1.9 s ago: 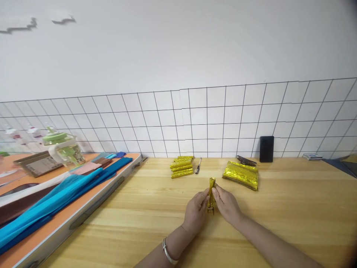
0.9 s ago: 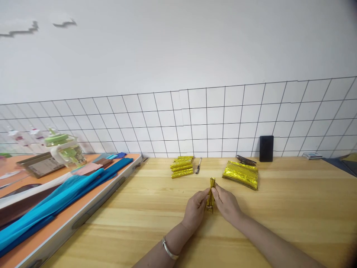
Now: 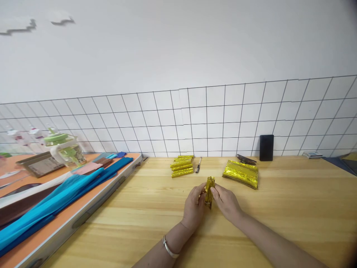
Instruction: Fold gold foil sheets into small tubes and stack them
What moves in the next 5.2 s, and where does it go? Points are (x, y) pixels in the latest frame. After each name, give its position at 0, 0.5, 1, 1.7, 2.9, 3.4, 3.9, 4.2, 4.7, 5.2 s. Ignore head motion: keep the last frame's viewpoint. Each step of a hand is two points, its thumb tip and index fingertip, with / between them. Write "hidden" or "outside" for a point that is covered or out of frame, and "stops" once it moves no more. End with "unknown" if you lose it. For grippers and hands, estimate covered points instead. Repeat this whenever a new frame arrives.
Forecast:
left hand: (204, 195)/(207, 185) (204, 195)/(208, 183) (204, 195)/(208, 183) (205, 196)/(206, 184) (206, 193)/(203, 180) (206, 194)/(207, 186) (207, 196)/(207, 189) (207, 197)/(208, 191) stops
right hand: (214, 188)/(212, 193) (213, 189)/(211, 190) (212, 190)/(210, 189) (212, 191)/(210, 191) (209, 196)/(209, 198) (209, 198)/(207, 198) (209, 199)/(208, 200) stops

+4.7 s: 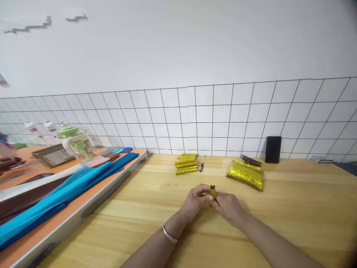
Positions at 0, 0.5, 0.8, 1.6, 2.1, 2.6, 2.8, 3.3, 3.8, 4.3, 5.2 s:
folded gold foil sheet: (213, 194) (213, 194) (214, 194) (213, 194) (214, 193) (215, 192) (215, 192) (219, 187) (218, 188) (214, 186) (210, 196)
left hand: (213, 198)/(213, 193) (214, 198)/(213, 193) (214, 200)/(213, 192) (213, 198)/(211, 194) (211, 195)/(210, 192) (213, 194)/(210, 194) (215, 196)/(211, 194) (213, 195)/(215, 188) (216, 199)/(216, 187) (210, 192)/(213, 184) (209, 193)/(211, 184)
right hand: (212, 199)/(212, 199) (211, 199)/(212, 200) (212, 199)/(212, 200) (210, 200)/(210, 204) (210, 201)/(212, 206) (210, 200)/(210, 202) (211, 198)/(210, 200) (214, 190)/(213, 195) (216, 188)/(213, 193) (213, 191)/(211, 198) (211, 194)/(210, 194)

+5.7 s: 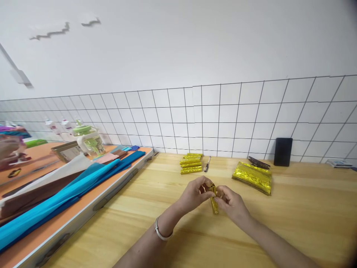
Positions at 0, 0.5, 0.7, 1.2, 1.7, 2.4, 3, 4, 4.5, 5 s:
left hand: (214, 194)/(209, 191) (214, 194)/(210, 193) (214, 195)/(211, 192) (213, 190)/(215, 191) (213, 188)/(214, 189) (213, 188)/(215, 189) (214, 189)/(215, 189) (216, 192)/(211, 191) (217, 193)/(212, 194) (218, 194)/(214, 196)
right hand: (217, 197)/(215, 192) (220, 198)/(216, 184) (221, 197)/(215, 186) (223, 196)/(218, 186) (224, 196)/(218, 186) (224, 195)/(218, 186) (223, 195)/(217, 186) (223, 195)/(219, 186) stops

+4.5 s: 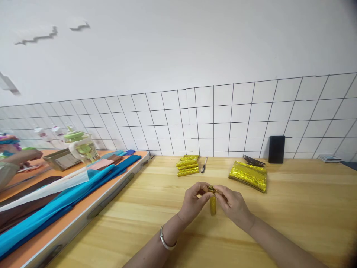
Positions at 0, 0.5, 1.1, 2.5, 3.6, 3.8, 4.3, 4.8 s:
left hand: (212, 194)/(208, 195) (213, 194)/(210, 197) (213, 197)/(210, 195) (213, 200)/(213, 199) stops

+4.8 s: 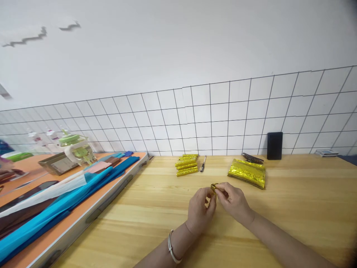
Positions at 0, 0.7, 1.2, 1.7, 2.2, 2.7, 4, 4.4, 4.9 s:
left hand: (212, 197)/(214, 196) (209, 195)/(211, 186) (209, 194)/(213, 188) (212, 197)/(212, 187) (212, 196)/(210, 185) (213, 196)/(209, 189) (214, 196)/(213, 196) (213, 195)/(213, 193) (214, 197)/(217, 195)

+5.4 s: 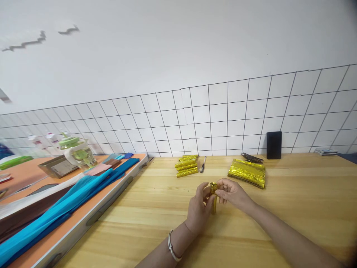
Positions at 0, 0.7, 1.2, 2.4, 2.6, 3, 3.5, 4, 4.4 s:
left hand: (212, 196)/(209, 185) (211, 195)/(215, 187) (211, 195)/(215, 191) (208, 187)/(205, 188) (209, 188)/(206, 188) (213, 191)/(207, 178) (214, 195)/(213, 187) (217, 197)/(219, 191) (218, 199)/(221, 194)
right hand: (216, 191)/(216, 189) (217, 192)/(219, 191) (217, 192)/(217, 194) (212, 205)/(213, 204) (211, 207)/(214, 207) (211, 204)/(213, 205) (213, 207)/(215, 208) (215, 196)/(212, 184) (213, 197)/(211, 191)

